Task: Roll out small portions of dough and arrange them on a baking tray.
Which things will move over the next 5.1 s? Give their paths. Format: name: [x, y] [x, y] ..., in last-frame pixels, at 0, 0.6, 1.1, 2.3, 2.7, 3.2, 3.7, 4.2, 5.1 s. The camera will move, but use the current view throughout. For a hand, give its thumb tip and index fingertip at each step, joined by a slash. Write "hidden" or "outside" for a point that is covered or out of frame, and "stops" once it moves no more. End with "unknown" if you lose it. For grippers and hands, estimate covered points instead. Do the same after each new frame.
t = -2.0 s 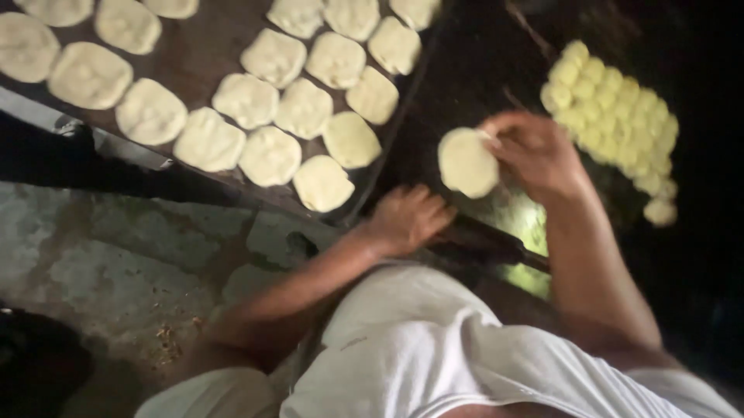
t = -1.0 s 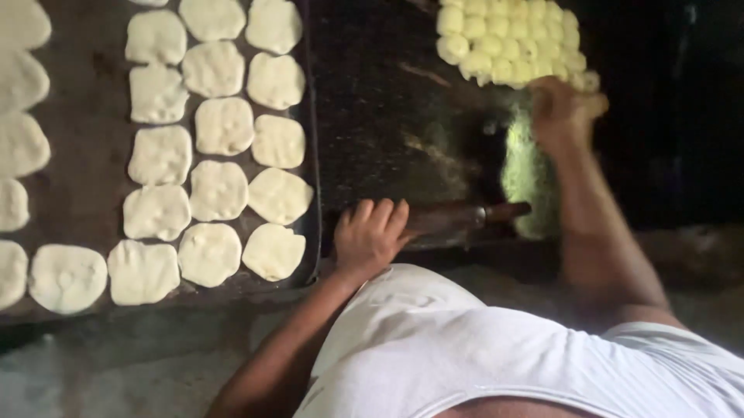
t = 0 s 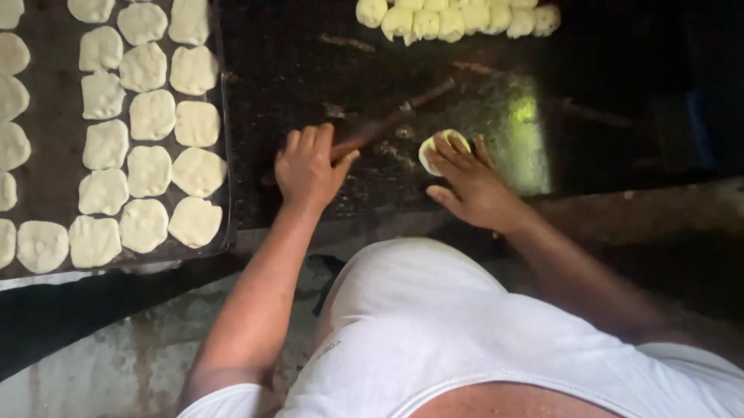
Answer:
dark wooden rolling pin: [358, 134] [405, 157] [382, 199] [362, 214] [342, 191] [321, 153] [340, 149] [391, 145] [383, 184]
small portion of pale dough: [443, 151] [436, 153] [430, 160] hidden hidden hidden hidden hidden hidden
small portion of pale dough: [371, 13] [371, 13] [371, 13] [371, 13] [360, 8] [417, 147] [410, 165] [404, 167] [318, 154]
left hand: [352, 153]/[327, 127] [397, 168]/[378, 128] [359, 211]/[367, 173] [351, 216]/[345, 188] [324, 203]/[316, 175] [321, 172]/[290, 147] [327, 169]/[300, 140] [367, 147]/[347, 125] [349, 197]/[353, 172]
right hand: [437, 189]/[438, 145] [505, 117]/[504, 115] [437, 143]/[435, 133] [111, 126]/[75, 139] [362, 30]/outside [430, 153]/[419, 114] [410, 202]/[410, 166] [478, 106]/[475, 104] [343, 128]/[326, 97]

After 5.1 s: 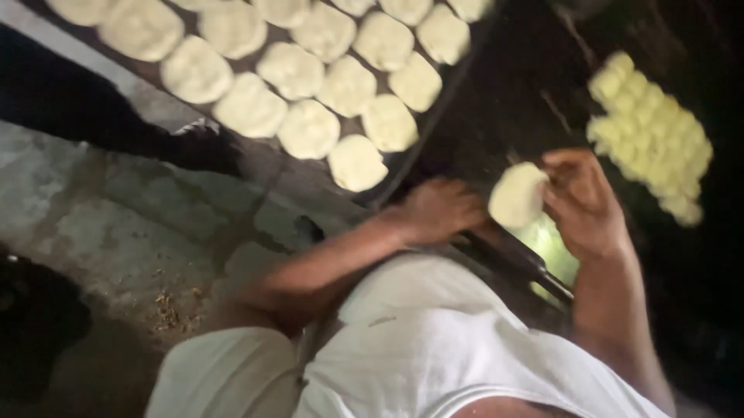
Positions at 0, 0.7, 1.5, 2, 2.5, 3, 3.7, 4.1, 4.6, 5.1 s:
dark wooden rolling pin: [500, 242] [473, 253] [492, 199] [504, 176] [543, 202] [492, 249] [471, 233] [462, 229] [476, 222] [495, 176]
small portion of pale dough: hidden hidden [618, 192] [542, 238] [535, 229] [533, 228] hidden hidden hidden hidden
small portion of pale dough: hidden hidden [592, 145] [592, 145] [592, 145] [592, 145] [592, 145] [592, 145] [589, 138] [555, 234]
left hand: [457, 229]/[479, 215] [452, 250]/[465, 225] [460, 211]/[468, 175] [476, 194]/[482, 161] [530, 193]/[525, 163] [461, 245]/[495, 225] [436, 223]/[447, 205] [440, 223]/[446, 211] [440, 230]/[458, 195] [466, 194]/[470, 158]
right hand: [538, 189]/[548, 159] outside [620, 203]/[634, 186] [512, 268]/[536, 241] [604, 227]/[600, 227] [544, 228]/[557, 216] outside [345, 29]/[327, 18] [578, 148]/[594, 129] [545, 249]/[560, 227]

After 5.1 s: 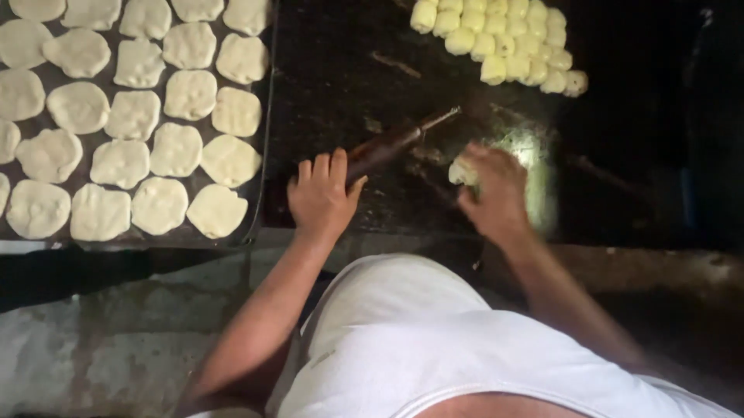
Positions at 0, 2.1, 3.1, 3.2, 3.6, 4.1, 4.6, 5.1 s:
dark wooden rolling pin: [374, 151] [345, 220] [383, 185] [382, 178] [380, 161] [366, 158] [373, 155] [385, 153]
left hand: [360, 181]/[338, 150] [327, 221]/[324, 203] [363, 206]/[350, 170] [366, 202]/[352, 166] [367, 189]/[345, 158] [358, 185]/[334, 158] [362, 186]/[337, 157] [368, 183]/[349, 153]

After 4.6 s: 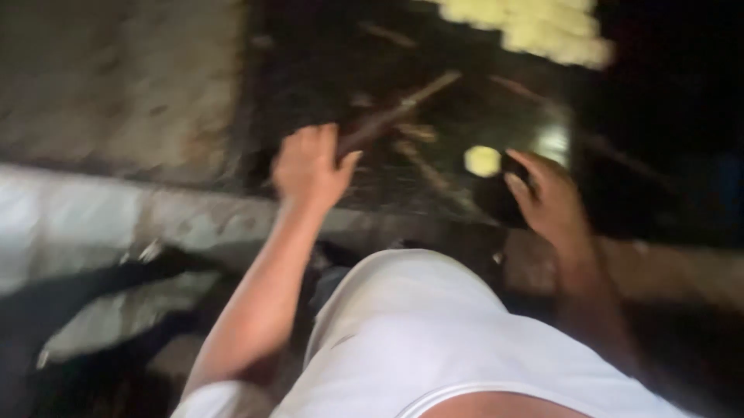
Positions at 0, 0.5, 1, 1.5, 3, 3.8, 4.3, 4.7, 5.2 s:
dark wooden rolling pin: [366, 125] [379, 123] [333, 109] [206, 120] [382, 176] [354, 161] [313, 105] [327, 116] [418, 159]
blue-handled dough scraper: hidden [715, 175] [649, 162] [557, 145] hidden [621, 164] stops
small portion of pale dough: [482, 160] [482, 160] [482, 160] [482, 160] [482, 160] [482, 160] [421, 131] [431, 155] [447, 152]
left hand: [354, 156]/[329, 126] [362, 154]/[341, 122] [327, 152]/[291, 125] [221, 156]/[193, 141] [327, 197]/[310, 155] [333, 193]/[316, 155] [327, 118]/[290, 87] [326, 143]/[291, 114] [390, 175]/[379, 131]
right hand: [512, 177]/[516, 151] [703, 192]/[722, 189] unknown

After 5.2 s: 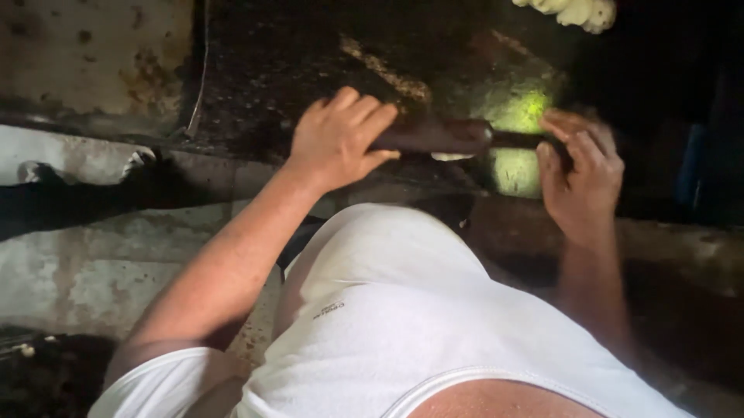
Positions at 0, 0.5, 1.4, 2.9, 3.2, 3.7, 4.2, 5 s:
blue-handled dough scraper: [674, 163] [674, 163] hidden hidden [250, 101] outside outside outside
left hand: [392, 152]/[382, 104] [399, 156]/[402, 104] [357, 125]/[336, 81] [319, 126]/[289, 88] [154, 102]/[96, 78] [121, 122]/[45, 95] [109, 125]/[35, 90] [116, 126]/[26, 107]
right hand: [535, 141]/[534, 123] [548, 125]/[543, 126] [643, 166]/[645, 164] unknown

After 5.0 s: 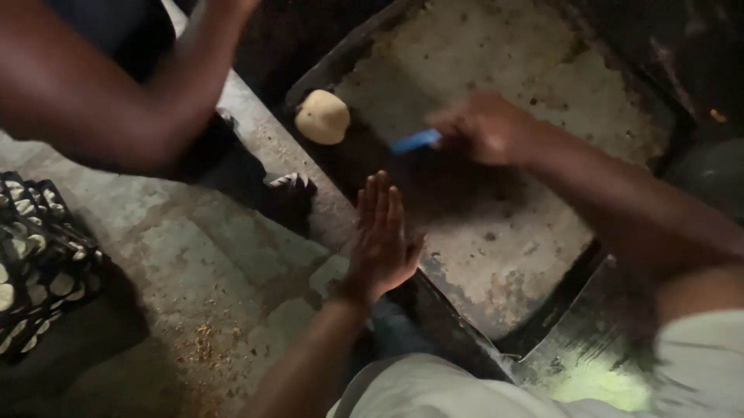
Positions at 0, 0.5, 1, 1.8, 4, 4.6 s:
blue-handled dough scraper: [418, 149] hidden hidden [518, 122] [385, 152] [477, 277]
left hand: [421, 233]/[394, 185] [423, 234]/[400, 181] [420, 231]/[395, 179] [420, 230]/[394, 182] [393, 238]/[335, 189] [399, 230]/[360, 191]
right hand: [448, 135]/[450, 130] [500, 104]/[495, 97] [542, 117]/[532, 100] [574, 161]/[563, 147] [436, 168]/[409, 141] [487, 282]/[506, 284]

